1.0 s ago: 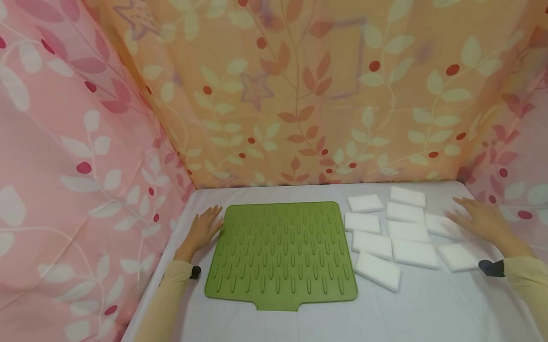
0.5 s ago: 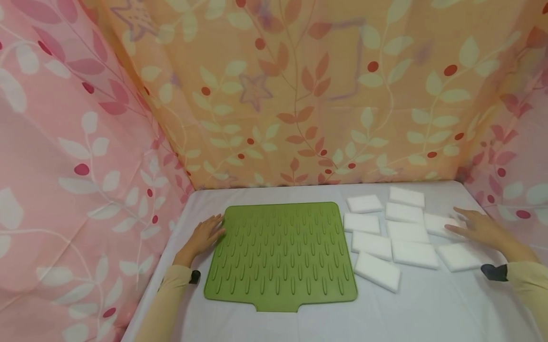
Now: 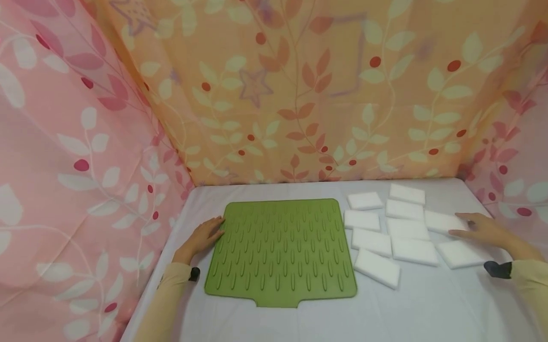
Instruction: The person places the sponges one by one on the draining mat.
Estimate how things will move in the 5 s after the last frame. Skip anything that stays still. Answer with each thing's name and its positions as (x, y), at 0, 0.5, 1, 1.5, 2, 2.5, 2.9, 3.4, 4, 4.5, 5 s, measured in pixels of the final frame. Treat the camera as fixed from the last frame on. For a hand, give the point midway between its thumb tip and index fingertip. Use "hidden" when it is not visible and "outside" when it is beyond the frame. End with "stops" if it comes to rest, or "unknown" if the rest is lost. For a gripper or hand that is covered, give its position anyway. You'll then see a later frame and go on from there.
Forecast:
white rectangular sponge: (446, 223) (447, 221) (446, 211) (423, 202) (397, 194) (374, 196) (358, 198) (340, 200) (326, 203) (321, 206) (322, 206)
right hand: (456, 225) (459, 225) (457, 216) (431, 205) (404, 196) (380, 197) (363, 199) (347, 201) (331, 204) stops

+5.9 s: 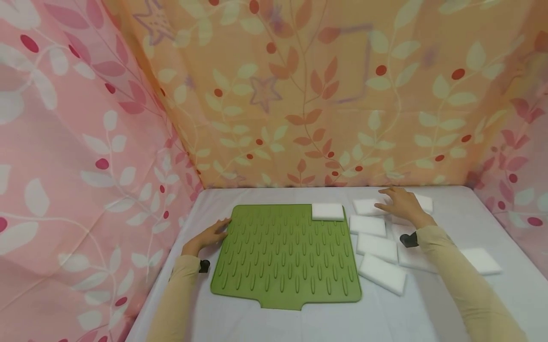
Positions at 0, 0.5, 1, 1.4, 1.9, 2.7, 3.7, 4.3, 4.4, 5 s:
white rectangular sponge: (420, 202) (420, 202) (420, 202) (420, 202) (412, 198) (414, 195) (397, 197) (375, 204) (371, 205) (350, 218)
right hand: (378, 199) (394, 197) (407, 199) (413, 200) (416, 202) (418, 196) (400, 198) (378, 206) (374, 207) (352, 219)

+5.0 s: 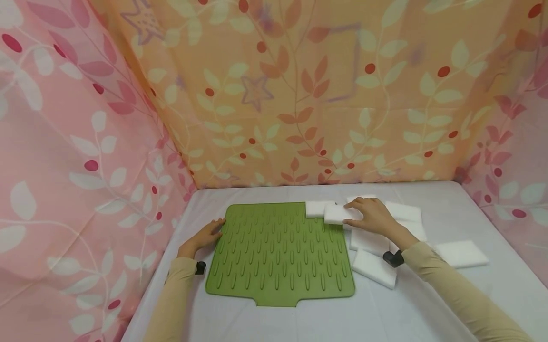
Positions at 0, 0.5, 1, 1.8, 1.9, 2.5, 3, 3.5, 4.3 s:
white rectangular sponge: (342, 215) (330, 222) (326, 225) stops
right hand: (345, 216) (332, 224) (327, 227) (327, 228) (328, 227) (352, 222) (387, 223) (413, 231) (447, 247)

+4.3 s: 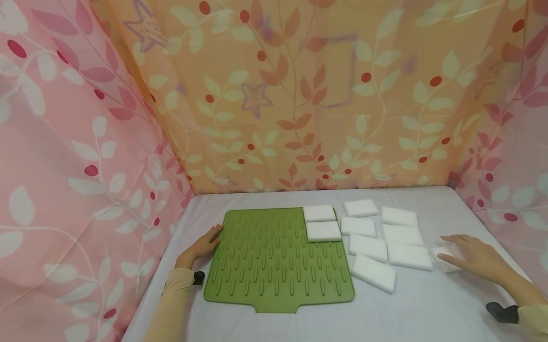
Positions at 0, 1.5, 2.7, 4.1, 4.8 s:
white rectangular sponge: (456, 257) (454, 240) (397, 226) (342, 244) (329, 249)
right hand: (443, 250) (456, 244) (399, 230) (343, 246) (329, 251)

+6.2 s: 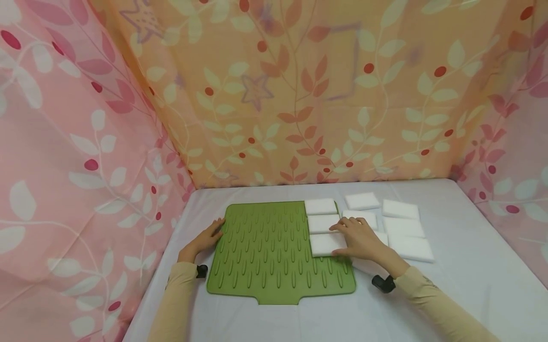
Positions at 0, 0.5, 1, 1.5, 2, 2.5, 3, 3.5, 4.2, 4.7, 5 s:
right hand: (331, 244) (343, 239) (362, 240) (383, 241) (403, 246) (413, 251) (416, 252) (418, 252) (424, 250) (425, 251) (420, 248)

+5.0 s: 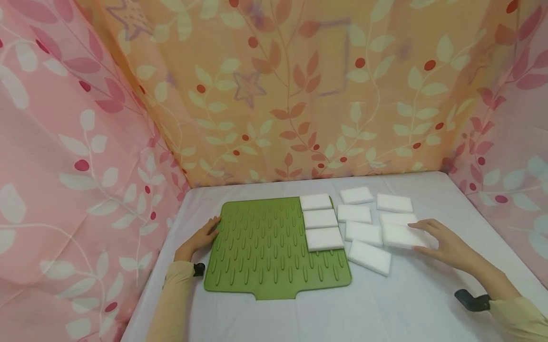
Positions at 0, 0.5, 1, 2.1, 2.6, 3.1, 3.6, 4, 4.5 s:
white rectangular sponge: (405, 237) (381, 231) (361, 233) (335, 253) (333, 255) (333, 254) (331, 256) (331, 259) (329, 262)
right hand: (412, 241) (389, 234) (368, 236) (339, 256) (337, 259) (336, 258) (335, 260) (335, 263) (333, 266)

